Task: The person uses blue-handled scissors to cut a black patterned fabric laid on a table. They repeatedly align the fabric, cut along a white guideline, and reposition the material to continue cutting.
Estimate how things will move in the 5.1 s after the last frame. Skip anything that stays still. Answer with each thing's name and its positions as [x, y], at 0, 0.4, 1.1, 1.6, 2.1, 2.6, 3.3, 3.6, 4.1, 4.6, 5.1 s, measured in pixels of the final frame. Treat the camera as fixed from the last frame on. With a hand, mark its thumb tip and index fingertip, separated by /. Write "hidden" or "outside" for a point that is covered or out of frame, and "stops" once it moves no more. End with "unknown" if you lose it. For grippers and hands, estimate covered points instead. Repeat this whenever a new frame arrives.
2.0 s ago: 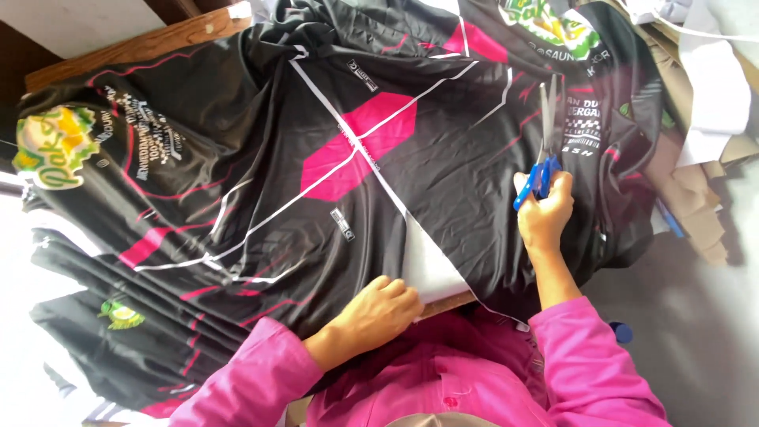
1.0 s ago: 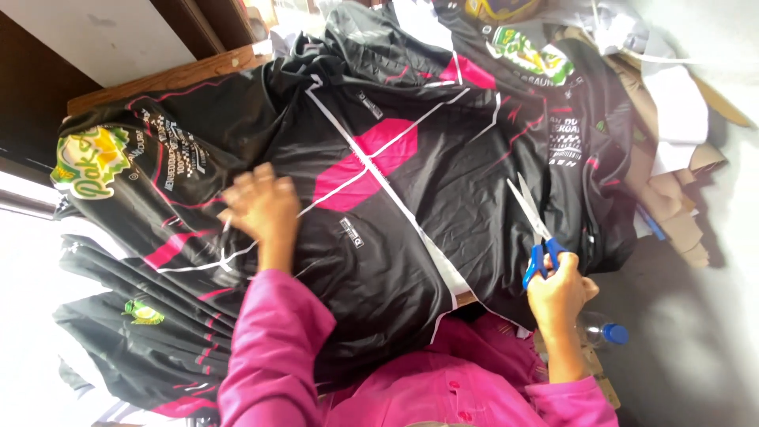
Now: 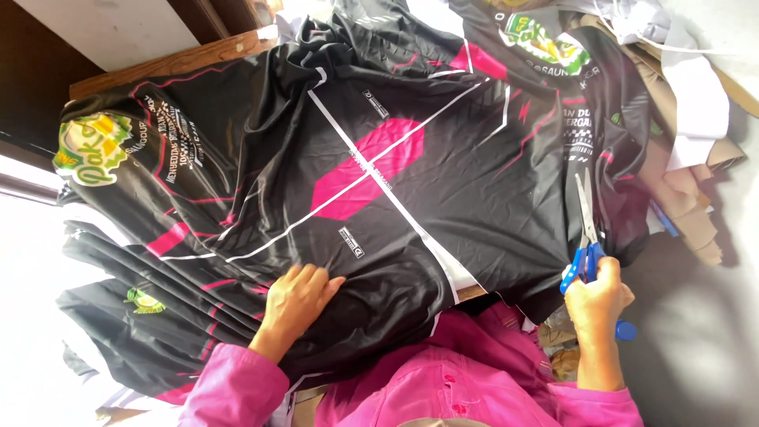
blue-handled scissors: [588, 237] [555, 257] [474, 278] [466, 272] [464, 273] [447, 254] [438, 241] [440, 243] [429, 232] [419, 221] [415, 215]
left hand: [343, 274]/[321, 288] [438, 305]/[427, 293] [353, 163]/[337, 140] [345, 159]/[330, 136] stops
right hand: [570, 269]/[590, 266] [539, 296]/[546, 291] [487, 309]/[494, 310] [467, 297]/[482, 299] [463, 299]/[475, 302] [446, 276]/[457, 284] [437, 261]/[452, 267] [438, 265]/[454, 270] [428, 253]/[444, 257] [419, 240]/[435, 246] [415, 234]/[431, 241]

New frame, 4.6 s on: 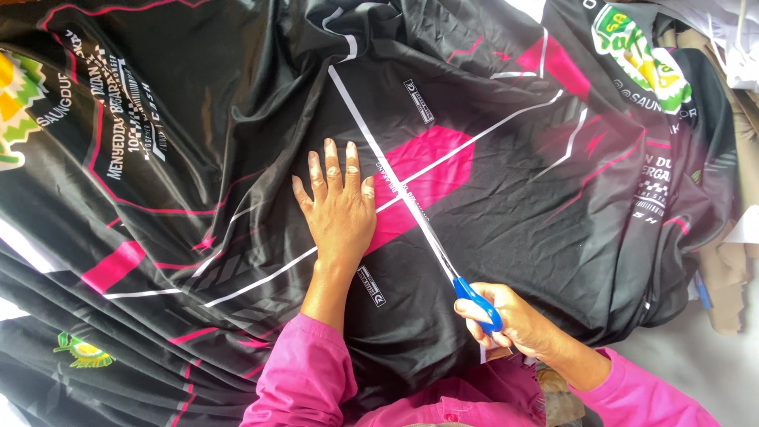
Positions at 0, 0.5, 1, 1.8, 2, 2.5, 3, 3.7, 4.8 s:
blue-handled scissors: [457, 280] [452, 271] [449, 267] [436, 244] [432, 241] [427, 232] [424, 231] [416, 218] [556, 241]
left hand: [369, 182]/[351, 147] [368, 181]/[350, 146] [367, 181]/[349, 146] [366, 179]/[351, 148] [366, 179]/[351, 147] [366, 179]/[350, 147] [366, 180]/[350, 147] [366, 180]/[349, 147] [336, 349]/[324, 335]
right hand: [455, 306]/[474, 317] [451, 297]/[470, 309] [445, 294]/[464, 303] [434, 270]/[444, 282] [429, 265]/[440, 276] [425, 255]/[435, 267] [419, 256]/[434, 266] [411, 242]/[425, 254] [563, 278]/[578, 265]

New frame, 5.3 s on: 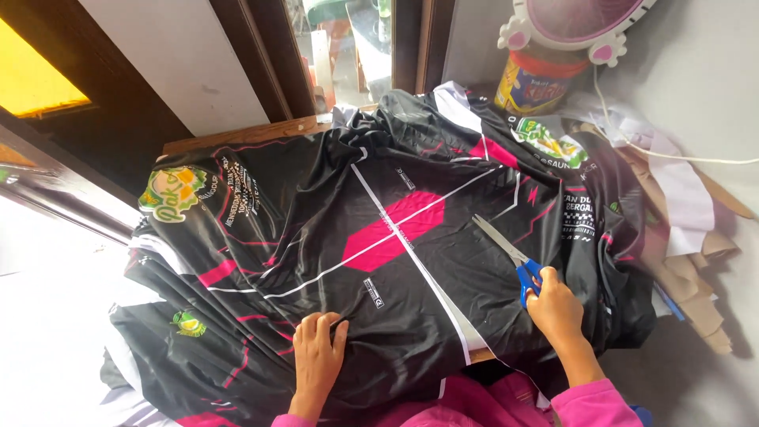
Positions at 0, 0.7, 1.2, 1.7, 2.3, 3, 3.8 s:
blue-handled scissors: [519, 261] [598, 305] [683, 331] [621, 323] [532, 281] [534, 261] [574, 185]
black and pink patterned fabric: [395, 230] [403, 255] [421, 302] [424, 306] [401, 313] [407, 315] [417, 291]
left hand: [347, 326]/[338, 321] [352, 352]/[332, 376] outside [266, 264]/[253, 268] [230, 242]/[228, 242] [299, 173]/[285, 164] [337, 139]/[334, 128]
right hand: [534, 292]/[541, 279] [593, 339]/[606, 333] [649, 362]/[661, 356] [594, 351]/[604, 349] [519, 313]/[526, 311] [522, 285]/[536, 293] [579, 206]/[596, 200]

